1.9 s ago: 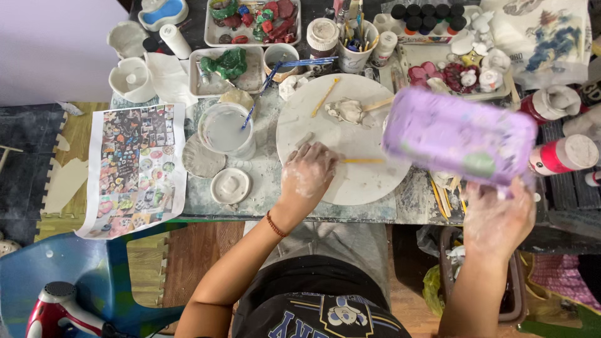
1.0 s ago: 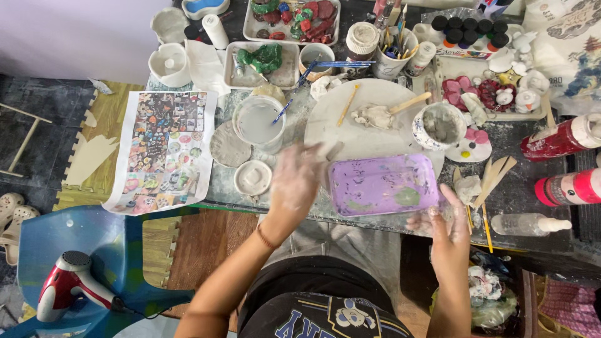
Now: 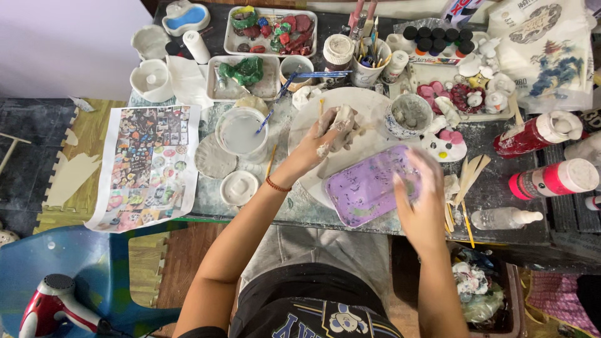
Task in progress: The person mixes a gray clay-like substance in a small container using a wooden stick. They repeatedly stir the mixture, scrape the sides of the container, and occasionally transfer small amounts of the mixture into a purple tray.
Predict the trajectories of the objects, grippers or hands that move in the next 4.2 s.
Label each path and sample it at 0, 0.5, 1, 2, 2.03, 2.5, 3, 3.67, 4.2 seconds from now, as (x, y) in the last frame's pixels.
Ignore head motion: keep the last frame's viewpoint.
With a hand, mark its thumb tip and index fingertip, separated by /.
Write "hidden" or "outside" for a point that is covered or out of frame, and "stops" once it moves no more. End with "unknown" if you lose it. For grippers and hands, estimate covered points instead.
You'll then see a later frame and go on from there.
lump of gray clay: (340, 126) (337, 149) (355, 178) (362, 185) (363, 185) (362, 194) (369, 191) (372, 189) (339, 166)
flat wooden sculpting spatula: (368, 126) (374, 162) (406, 187) (430, 195) (433, 194) (414, 198) (402, 206) (388, 208) (396, 215)
left hand: (341, 128)/(346, 113) (329, 126)/(354, 123) (353, 158)/(362, 174) (377, 193)/(383, 177) (378, 194)/(383, 177) (373, 199)/(379, 191) (379, 219)/(375, 159) (388, 202)/(385, 168) (340, 168)/(339, 154)
right hand: (395, 177)/(407, 152) (382, 175)/(384, 163) (408, 200)/(396, 193) (423, 201)/(423, 187) (424, 200)/(423, 188) (414, 204)/(404, 198) (405, 208)/(402, 209) (394, 220)/(394, 209) (402, 228)/(392, 217)

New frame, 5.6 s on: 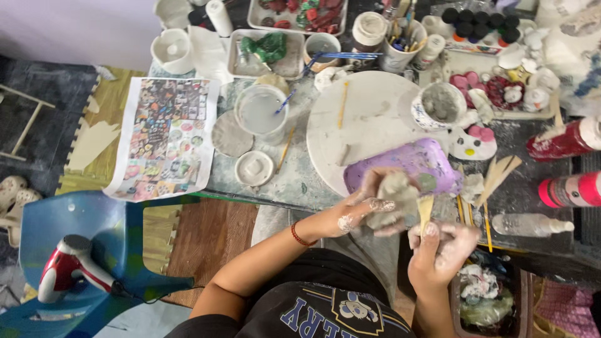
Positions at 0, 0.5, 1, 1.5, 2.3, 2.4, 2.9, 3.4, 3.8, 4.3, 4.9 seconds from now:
lump of gray clay: (394, 199) (393, 205) (392, 196) (362, 77) (352, 107) stops
flat wooden sculpting spatula: (424, 214) (421, 215) (421, 210) (491, 129) (480, 171) (495, 177) (495, 242) (517, 245) (532, 224) (467, 204) (472, 207)
small white cup of gray clay scraps: (439, 104) (439, 104) (439, 104) (439, 104) (446, 104) (448, 107) (457, 235) (431, 241) (431, 253) (431, 260) (429, 275)
left hand: (388, 204)/(400, 172) (388, 212)/(404, 188) (381, 196)/(402, 169) (367, 102)/(381, 65) (434, 137)/(446, 64) (436, 141)/(453, 66) (426, 266)/(462, 191) (419, 270)/(442, 209) (419, 280)/(443, 226) (418, 285)/(444, 233) (411, 295)/(445, 254)
right hand: (431, 228)/(442, 228) (425, 229)/(444, 231) (424, 212)/(432, 206) (499, 144)/(490, 146) (463, 182)/(484, 164) (484, 191)/(497, 177) (477, 248)/(478, 228) (474, 224)/(514, 227) (503, 204)/(543, 213) (451, 207)/(473, 196) (461, 207)/(469, 206)

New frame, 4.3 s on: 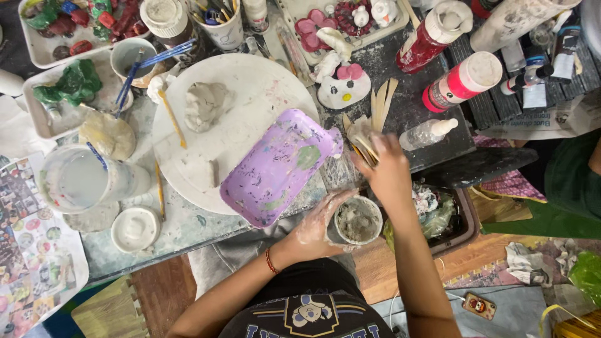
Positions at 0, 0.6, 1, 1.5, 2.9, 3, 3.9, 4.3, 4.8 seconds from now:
flat wooden sculpting spatula: (367, 146) (371, 147) (364, 153) (377, 186) (391, 182) (382, 173) (389, 210) (377, 170) (398, 210)
small white cup of gray clay scraps: (356, 221) (360, 234) (353, 216) (363, 217) (365, 211) stops
thin yellow paintbrush: (361, 155) (359, 151) (365, 161) (373, 175) (387, 174) (379, 168) (379, 203) (369, 156) (386, 195)
left hand: (355, 250)/(354, 191) (354, 260)/(364, 209) (355, 244)/(350, 197) (359, 242)/(352, 197) (368, 235)/(351, 198) stops
right hand: (355, 156)/(369, 135) (361, 152)/(370, 147) (362, 156)/(370, 150) (383, 185)/(377, 177) (396, 185)/(396, 174) (388, 178)/(387, 167) (400, 213)/(389, 203) (385, 171)/(380, 157) (407, 204)/(390, 191)

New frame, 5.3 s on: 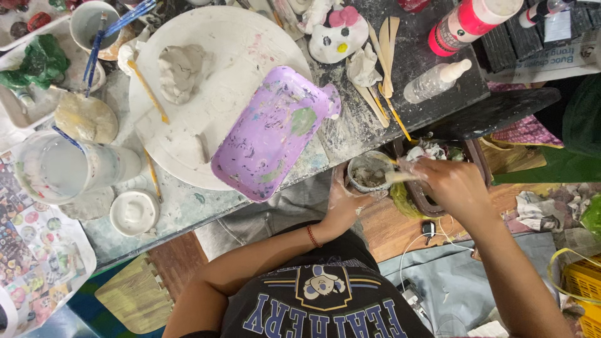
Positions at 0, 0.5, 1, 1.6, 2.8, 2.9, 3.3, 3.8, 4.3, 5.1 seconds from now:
flat wooden sculpting spatula: (402, 177) (374, 125) (388, 156) (363, 144) (375, 176) (379, 165) (360, 138) (367, 159) (380, 136) (389, 157)
small white cup of gray clay scraps: (370, 173) (362, 180) (356, 179) (349, 182) stops
thin yellow paintbrush: (391, 162) (366, 112) (380, 143) (354, 133) (359, 169) (368, 156) (345, 133) (352, 155) (363, 133) (372, 156)
left hand: (377, 197)/(351, 161) (370, 206)/(346, 167) (365, 204)/(339, 167) (358, 205)/(333, 172) stops
right hand: (420, 179)/(403, 162) (381, 125)/(377, 116) (401, 152)/(385, 139) (368, 141)/(369, 137) (379, 178)/(369, 167) (383, 164)/(372, 168) (358, 144)/(361, 133) (368, 165)/(372, 153) (371, 142)/(380, 140) (386, 164)/(388, 154)

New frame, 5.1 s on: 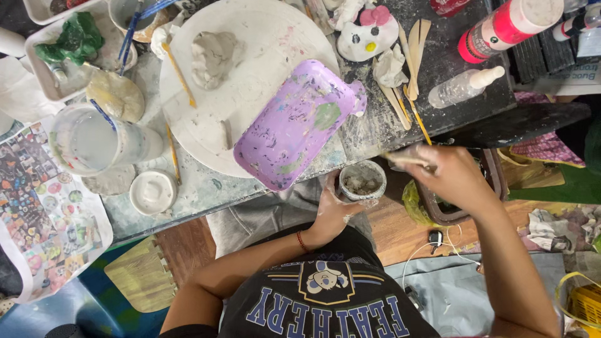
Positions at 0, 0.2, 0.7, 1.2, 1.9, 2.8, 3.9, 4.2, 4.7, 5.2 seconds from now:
purple plastic tray: (295, 125) (295, 125) (295, 125) (295, 125) (295, 125) (295, 125) (295, 125) (295, 125) (296, 126) (303, 105)
flat wooden sculpting spatula: (409, 161) (403, 146) (395, 157) (412, 163) (405, 129) (416, 148) (391, 108) (386, 137) (385, 115) (377, 108)
small white cup of gray clay scraps: (362, 181) (364, 182) (363, 182) (364, 181) (365, 183) (374, 179) (358, 186) stops
thin yellow paintbrush: (392, 158) (390, 140) (380, 154) (390, 163) (390, 134) (401, 160) (377, 119) (375, 116) (372, 113) (369, 109)
right hand: (406, 167)/(409, 157) (398, 150)/(397, 134) (393, 165)/(394, 155) (401, 171)/(400, 163) (398, 141)/(406, 140) (414, 164)/(412, 157) (386, 124)/(390, 117) (385, 157)/(392, 153) (382, 128)/(396, 124) (374, 118)/(378, 104)

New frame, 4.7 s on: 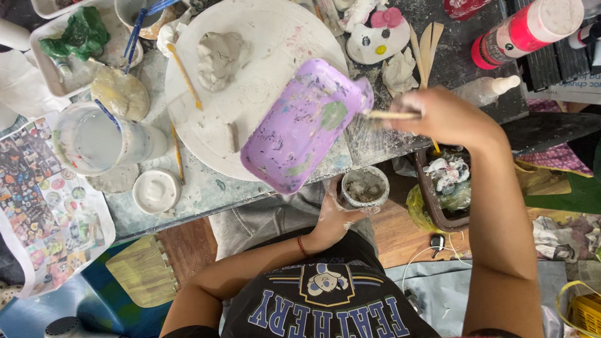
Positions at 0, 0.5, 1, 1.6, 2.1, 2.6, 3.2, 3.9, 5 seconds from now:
purple plastic tray: (301, 126) (309, 104) stops
flat wooden sculpting spatula: (392, 115) (384, 108) (390, 132) (397, 141) (398, 134) (397, 141) (403, 150) (407, 160) (390, 171)
thin yellow paintbrush: (379, 113) (376, 109) (373, 133) (380, 150) (380, 142) (380, 150) (388, 160) (386, 167) (373, 174)
right hand: (389, 129)/(403, 125) (381, 118)/(385, 104) (380, 142)/(391, 140) (388, 156)/(393, 147) (388, 151)/(385, 143) (386, 158)/(384, 149) (395, 167)/(393, 152) (394, 172)/(392, 159) (380, 182)/(390, 178)

